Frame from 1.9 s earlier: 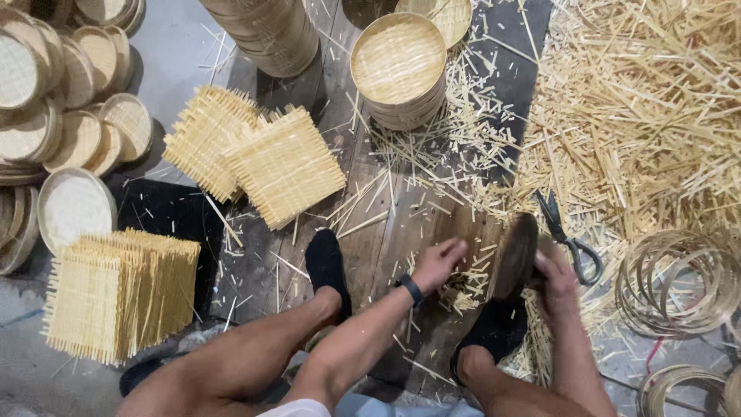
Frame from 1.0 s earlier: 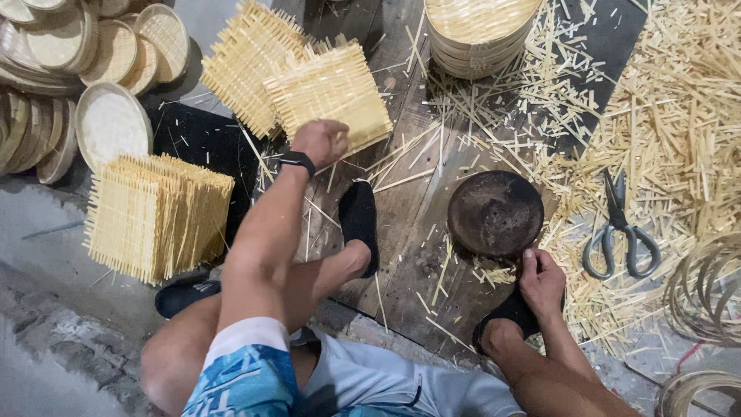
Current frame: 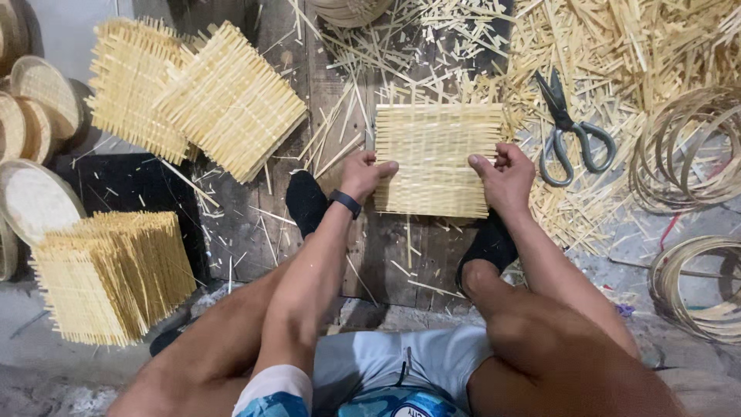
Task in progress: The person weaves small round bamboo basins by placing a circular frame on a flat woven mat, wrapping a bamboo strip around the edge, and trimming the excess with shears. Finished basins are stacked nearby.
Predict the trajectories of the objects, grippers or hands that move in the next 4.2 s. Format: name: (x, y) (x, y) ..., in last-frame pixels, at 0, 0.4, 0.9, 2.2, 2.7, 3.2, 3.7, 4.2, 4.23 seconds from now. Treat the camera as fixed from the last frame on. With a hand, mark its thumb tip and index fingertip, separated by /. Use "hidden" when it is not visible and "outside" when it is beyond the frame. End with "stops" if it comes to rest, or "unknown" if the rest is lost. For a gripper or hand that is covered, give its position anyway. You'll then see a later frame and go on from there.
woven bamboo mat: (438, 160) (441, 154) (496, 156) stops
thin bamboo hoop strip: hidden hidden outside (565, 133) (557, 220) (553, 245) (561, 281) (589, 154) (587, 153)
left hand: (397, 165)/(389, 157) (395, 167)/(385, 159) (386, 153)/(359, 138) (463, 97)/(470, 132) (510, 117)/(517, 135) (518, 119)/(521, 137) (525, 119)/(524, 183) (477, 76)/(485, 109) (482, 77)/(486, 110)
right hand: (473, 160)/(487, 150) (473, 156)/(488, 147) (707, 180)/(717, 186) (699, 89)/(677, 140) (582, 172)/(623, 124) (537, 168)/(552, 156) (529, 198)/(540, 200) outside/(706, 99) outside/(698, 104)

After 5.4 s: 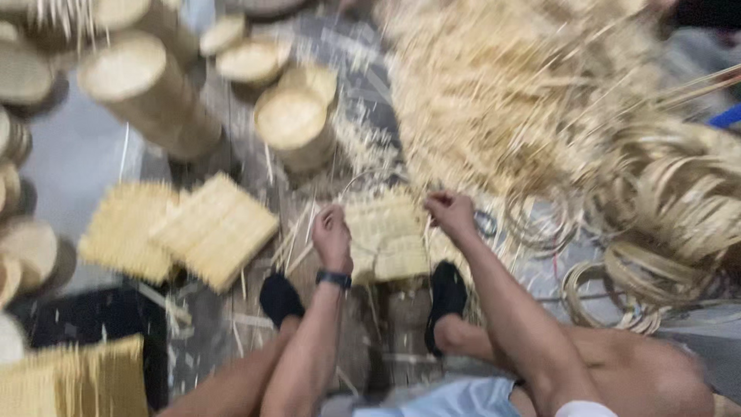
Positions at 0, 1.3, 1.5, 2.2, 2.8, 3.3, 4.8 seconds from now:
woven bamboo mat: (386, 237) (386, 237) (386, 237) (386, 237) (372, 233) (372, 232) (372, 247)
thin bamboo hoop strip: (384, 220) (370, 241) (372, 242) (368, 242) (373, 245) (371, 245) (372, 255)
left hand: (338, 209)/(339, 208) (341, 255)/(335, 238) (337, 251)/(333, 240) (333, 255)/(328, 245) (357, 219)/(354, 212) (357, 215)/(356, 208) (355, 242)/(339, 221)
right hand: (425, 200)/(426, 197) (400, 225)/(403, 224) (402, 229)/(403, 226) (400, 231)/(402, 226) (371, 279)/(375, 292) (371, 281)/(378, 297) (411, 198)/(417, 198)

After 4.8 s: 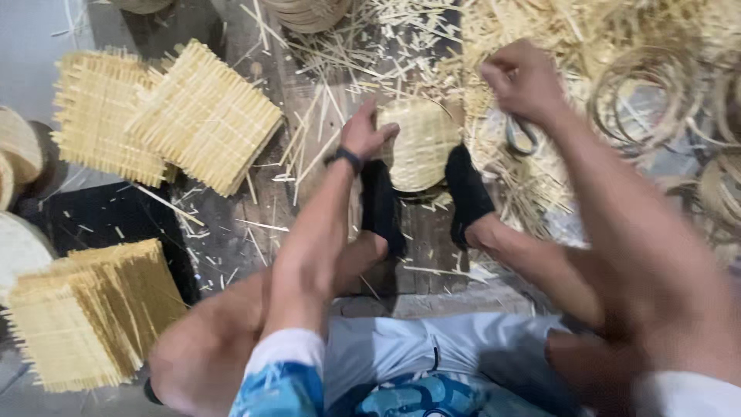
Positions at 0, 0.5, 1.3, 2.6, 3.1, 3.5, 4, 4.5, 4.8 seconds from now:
round dark wooden mold: hidden (431, 133) (416, 153) (433, 134) (440, 135) (443, 137) (436, 131) (440, 136) (438, 139)
woven bamboo mat: (417, 142) (443, 146) (413, 153) (436, 130) (445, 132) (446, 133) (438, 128) (440, 134) (438, 137)
thin bamboo hoop strip: (417, 145) (443, 148) hidden hidden hidden hidden hidden hidden hidden
large metal shears: (518, 125) (518, 125) (518, 125) (543, 153) (583, 224) (553, 193) (509, 148) (496, 126) (511, 122)
left hand: (396, 128)/(376, 97) (416, 150)/(430, 133) (353, 159)/(354, 151) (458, 158)/(420, 118) (462, 163)/(427, 118) (464, 165)/(431, 119) (460, 158)/(424, 115) (456, 169)/(434, 117) (448, 178)/(442, 118)
right hand: (481, 70)/(490, 68) (565, 143)/(569, 138) (395, 188)/(381, 149) (527, 174)/(545, 174) (626, 206)/(632, 200) unknown

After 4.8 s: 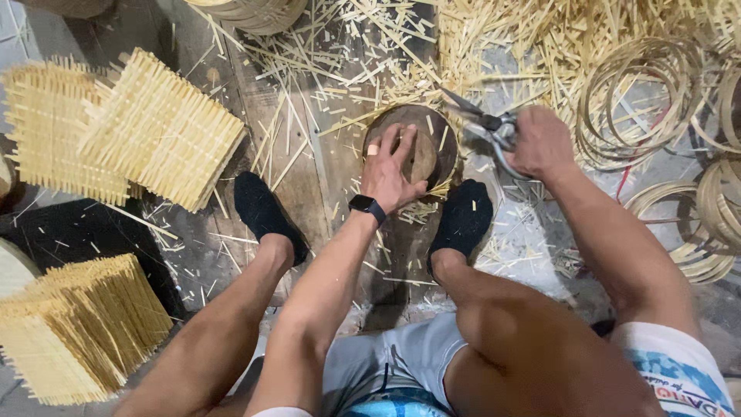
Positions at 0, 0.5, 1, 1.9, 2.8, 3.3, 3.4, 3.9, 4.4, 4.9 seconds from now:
round dark wooden mold: (411, 147) (410, 148) (410, 155) (391, 153) (380, 152) (385, 153) (385, 153) (388, 158) stops
large metal shears: (493, 127) (469, 125) (463, 126) (463, 130) (454, 127) (448, 127) (440, 125) (440, 126) (444, 133) (488, 114)
left hand: (422, 189)/(414, 124) (426, 182)/(397, 124) (413, 193)/(418, 129) (417, 176)/(372, 129) (412, 171)/(367, 123) (409, 182)/(389, 126) (406, 187)/(392, 130) (399, 201)/(407, 145) (400, 205)/(407, 150) (414, 195)/(395, 142)
right hand: (489, 140)/(518, 123) (483, 144)/(507, 126) (485, 136)/(503, 126) (477, 143)/(499, 126) (471, 134)/(491, 122) (461, 138)/(485, 122) (458, 137)/(483, 124) (459, 138)/(481, 124) (457, 149)/(482, 133) (479, 139)/(518, 131)

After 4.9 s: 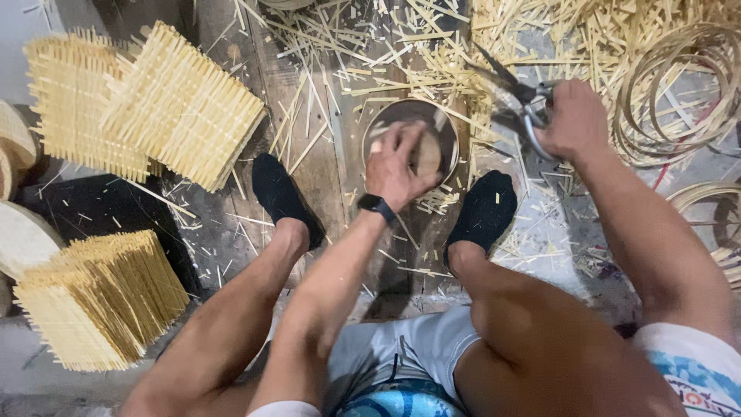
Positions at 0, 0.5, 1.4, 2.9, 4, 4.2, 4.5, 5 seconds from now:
round dark wooden mold: (410, 142) (412, 139) (430, 156) (428, 127) (512, 138) (511, 142) (515, 141) (506, 143)
woven bamboo mat: hidden hidden (430, 157) (423, 127) (405, 128) (412, 124) outside outside
thin bamboo hoop strip: hidden hidden (430, 157) (423, 127) (405, 128) (412, 124) outside outside
large metal shears: (524, 96) (493, 122) (552, 86) stops
left hand: (438, 181)/(421, 124) (446, 160)/(403, 118) (411, 116)/(407, 109) (397, 164)/(389, 144) (357, 168)/(368, 140) (371, 171)/(391, 162) outside outside
right hand: (512, 123)/(555, 116) (501, 139)/(525, 138) (466, 131)/(473, 131) (469, 139)/(478, 122) (536, 157)/(513, 132) (538, 157)/(513, 133) (541, 155)/(519, 127) (530, 156)/(511, 130)

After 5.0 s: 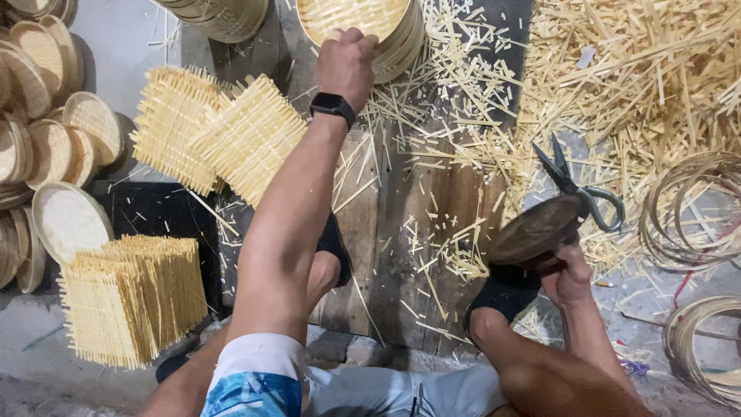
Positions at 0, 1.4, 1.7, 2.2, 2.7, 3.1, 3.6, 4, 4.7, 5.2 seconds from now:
woven bamboo mat: (252, 139) (421, 203) (446, 209) (452, 204) (489, 205) stops
thin bamboo hoop strip: hidden hidden hidden hidden (733, 203) (725, 214) outside (583, 311) (552, 307) (541, 236)
left hand: (366, 49)/(374, 35) (418, 240)/(424, 235) (410, 224)/(397, 208) (402, 207)/(393, 202) (404, 196)/(392, 183) (377, 190)/(369, 182) (503, 190)/(499, 163) (516, 224)/(529, 228) (491, 189)/(516, 223) (488, 169)/(502, 185)
right hand: (559, 246)/(542, 221) (511, 214)/(499, 213) (490, 219)/(498, 221) (501, 218)/(507, 214) (674, 231)/(720, 224) (723, 243)/outside outside (554, 265)/(572, 246) (498, 246)/(528, 215) (579, 202)/(610, 170)

